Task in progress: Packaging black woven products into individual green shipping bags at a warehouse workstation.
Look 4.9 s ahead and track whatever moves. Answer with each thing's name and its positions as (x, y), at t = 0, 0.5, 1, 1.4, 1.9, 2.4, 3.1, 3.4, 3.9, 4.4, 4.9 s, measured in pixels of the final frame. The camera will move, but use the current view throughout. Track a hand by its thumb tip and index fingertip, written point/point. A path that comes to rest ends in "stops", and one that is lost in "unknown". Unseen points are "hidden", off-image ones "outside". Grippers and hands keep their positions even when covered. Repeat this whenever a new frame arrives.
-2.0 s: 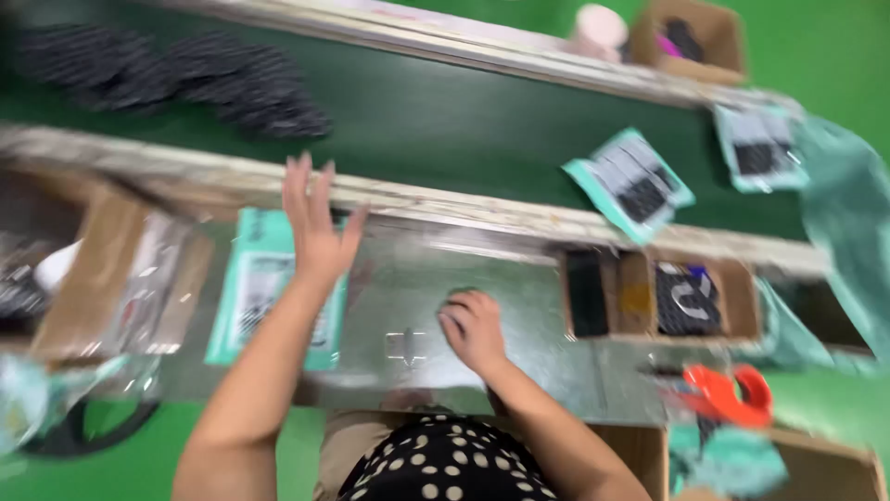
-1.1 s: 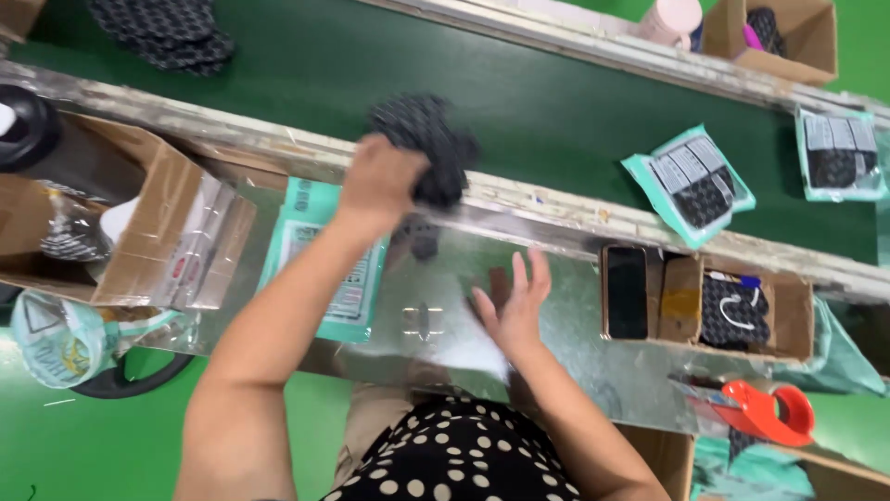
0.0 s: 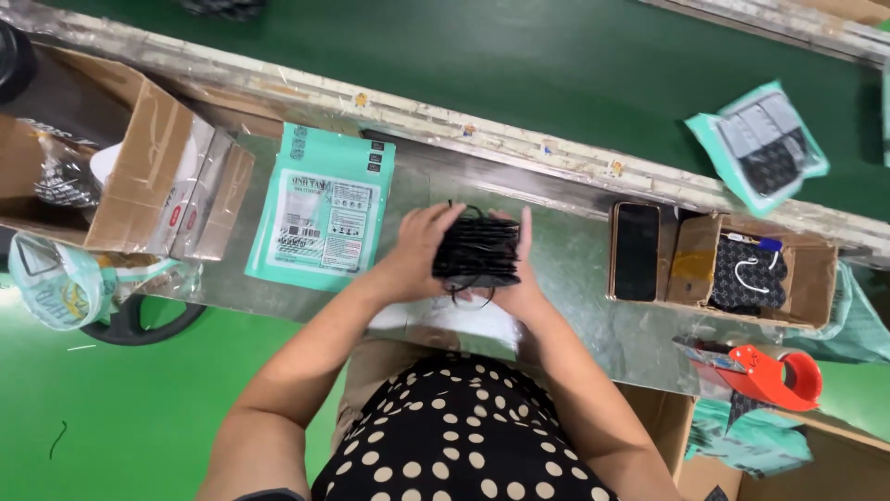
stack of black patterned masks: (478, 250) (462, 273) (490, 248) (500, 226) (499, 238) (440, 275) (445, 283) (447, 280) (435, 256) (715, 52) (715, 52)
green plastic bag: (325, 206) (325, 206) (325, 203) (405, 190) (390, 220) (426, 286) (444, 279) (445, 276) (441, 251) (706, 42) (706, 42)
stack of black patterned masks: (222, 7) (222, 7) (222, 7) (222, 7) (222, 7) (222, 7) (222, 7) (222, 7) (222, 7) outside (469, 148)
left hand: (462, 290)/(458, 205) (450, 250)/(461, 227) (345, 175)/(330, 167) (421, 254)/(430, 242) (454, 262)/(458, 242) (452, 234)/(451, 237) (463, 246)/(460, 236) (465, 249)/(456, 240) (441, 217)/(432, 210) (343, 43)/outside (440, 212)/(466, 188)
right hand: (460, 276)/(491, 211) (463, 269)/(467, 239) (492, 267)/(492, 238) (477, 249)/(480, 236) (459, 270)/(459, 249) (445, 290)/(439, 268) (466, 254)/(466, 246) (467, 254)/(465, 245) (483, 260)/(489, 256) (482, 244)/(489, 231) (479, 230)/(526, 192)

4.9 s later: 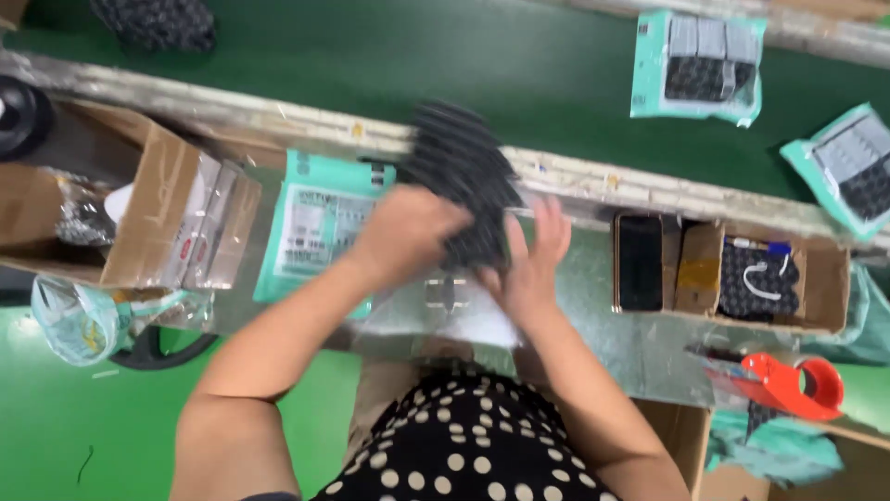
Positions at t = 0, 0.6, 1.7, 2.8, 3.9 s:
stack of black patterned masks: (462, 184) (479, 282) (480, 276) (472, 285) (438, 316)
green plastic bag: (323, 230) (323, 230) (327, 236) (423, 298) (437, 313)
left hand: (439, 244)/(463, 219) (449, 307)/(458, 237) (348, 191)/(334, 179) (439, 258)/(437, 254) (449, 270)/(440, 266)
right hand: (478, 259)/(521, 222) (475, 313)/(528, 234) (489, 290)/(484, 272) (458, 311)/(451, 290) (466, 281)/(476, 280)

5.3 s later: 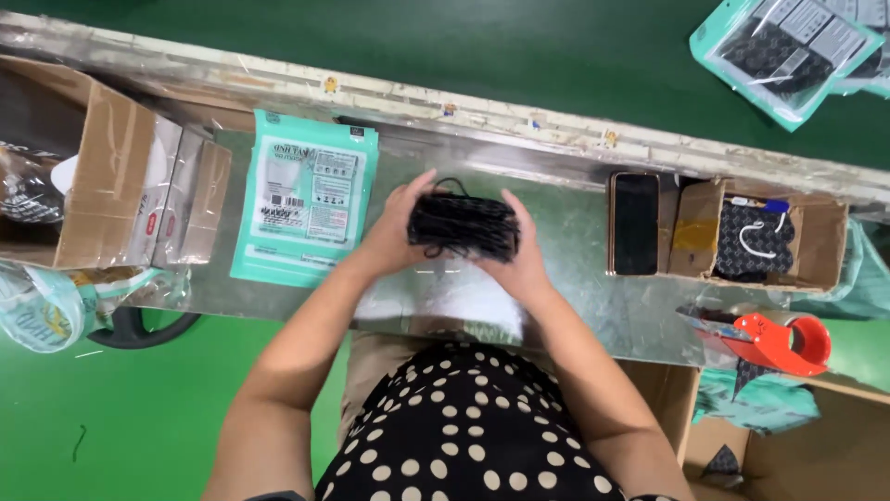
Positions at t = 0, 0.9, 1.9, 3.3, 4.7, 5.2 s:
stack of black patterned masks: (463, 225) (484, 249) (465, 254) (434, 302) (686, 32) (686, 32)
green plastic bag: (307, 198) (307, 218) (418, 285) (434, 292) (670, 20) (670, 20)
stack of black patterned masks: outside outside outside outside outside (384, 34)
left hand: (449, 262)/(433, 181) (337, 163)/(325, 156) (422, 229)/(416, 226) (443, 247)/(441, 242) (337, 53)/outside (390, 102)/(408, 78)
right hand: (465, 266)/(497, 202) (480, 263)/(473, 243) (455, 277)/(453, 251) (461, 255)/(472, 249) (493, 228)/(500, 213) (490, 216)/(533, 178)

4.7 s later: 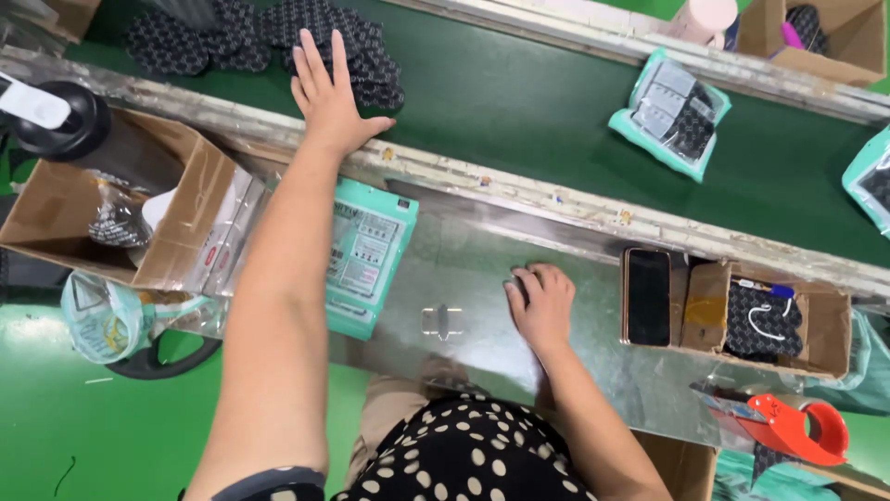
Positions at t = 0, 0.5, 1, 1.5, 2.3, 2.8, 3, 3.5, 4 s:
stack of black patterned masks: (341, 50) (443, 120) (490, 286) (495, 302) (503, 299) (493, 287) (520, 271) (486, 299) (451, 315)
green plastic bag: (367, 257) (367, 257) (367, 257) (367, 257) (350, 270) (397, 257) (413, 264) (427, 309) (449, 311)
left hand: (388, 124)/(331, 33) (430, 167)/(448, 148) (465, 313)/(469, 242) (463, 308)/(473, 268) (378, 224)/(358, 203) (422, 287)/(429, 268) (438, 312)/(448, 301) (449, 284)/(446, 278) (452, 274)/(451, 268)
right hand: (511, 286)/(519, 273) (511, 273)/(553, 242) (497, 319)/(538, 260) (483, 329)/(515, 269) (496, 321)/(497, 297) (472, 309)/(472, 296) (499, 287)/(502, 279) (469, 332)/(469, 300) (474, 325)/(470, 319)

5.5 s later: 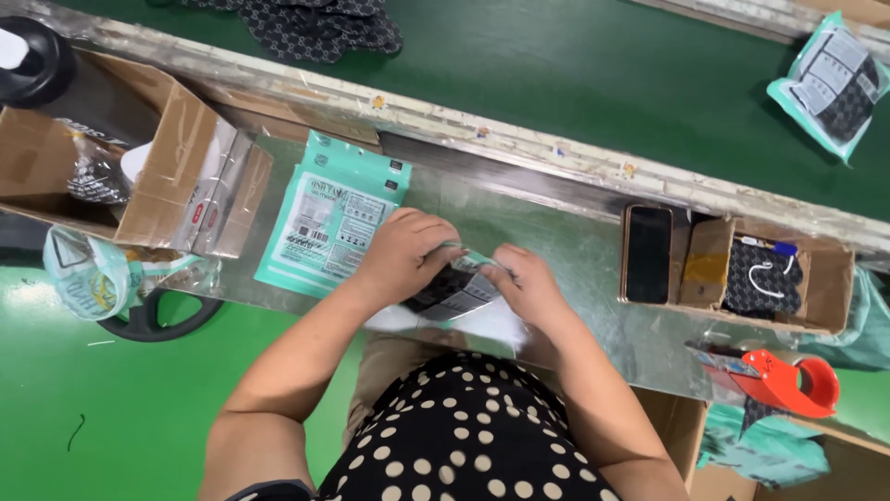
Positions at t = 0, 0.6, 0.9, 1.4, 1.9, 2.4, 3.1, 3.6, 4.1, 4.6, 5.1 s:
stack of black patterned masks: (449, 289) (695, 57) stops
green plastic bag: (452, 284) (704, 51) stops
stack of black patterned masks: (320, 28) outside outside (511, 250) (488, 267) (497, 245) (475, 273) (494, 260) (512, 228) (482, 266) (444, 270)
green plastic bag: (334, 216) (334, 216) (334, 216) (334, 216) (334, 216) (334, 216) (334, 216) (325, 224) (410, 208) (439, 272) (449, 256)
left hand: (458, 250)/(450, 239) (378, 46)/outside (358, 50)/(370, 22) (457, 245)/(439, 194) (431, 245)/(431, 240) (466, 307)/(457, 216) (430, 254)/(449, 225) (360, 196)/(348, 185) (427, 263)/(430, 255) (447, 237)/(444, 235) (447, 229)/(442, 230)
right hand: (483, 271)/(498, 272) (500, 241)/(504, 226) (503, 240)/(507, 225) (509, 260)/(517, 229) (502, 287)/(511, 246) (485, 282)/(522, 230) (476, 284)/(517, 231) (493, 273)/(493, 254) (487, 257)/(490, 245) (463, 294)/(456, 267) (471, 290)/(467, 277)

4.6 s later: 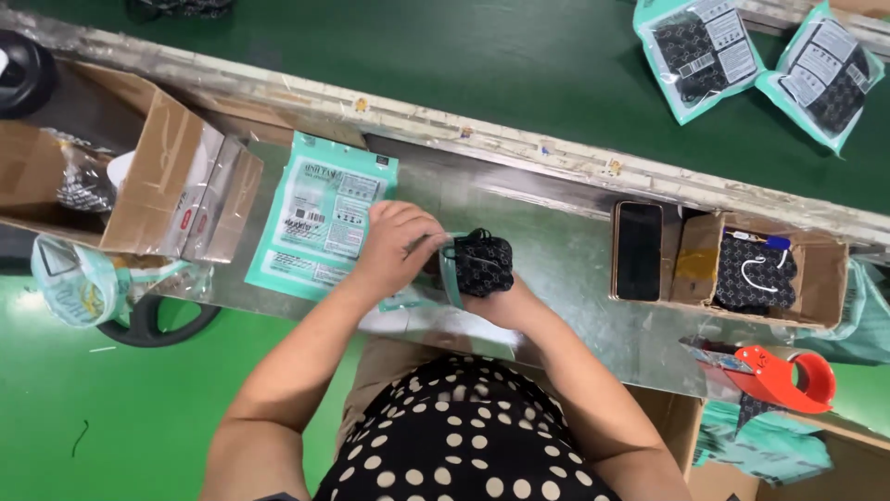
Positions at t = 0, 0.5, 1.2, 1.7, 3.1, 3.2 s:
stack of black patterned masks: (477, 264) (438, 269) (441, 278) (660, 59) stops
green plastic bag: (428, 271) (441, 255) (448, 274) (656, 49) stops
stack of black patterned masks: (181, 7) (181, 7) (181, 7) outside (475, 272) (489, 257)
left hand: (441, 236)/(438, 234) (441, 228)/(437, 229) (451, 238)/(446, 233) (374, 49)/outside (437, 251)/(447, 224) (381, 195)/(386, 181)
right hand: (459, 293)/(452, 266) (467, 289)/(463, 276) (481, 268)/(487, 266) (505, 241)/(511, 224) (479, 275)/(478, 242) (481, 276)/(481, 246)

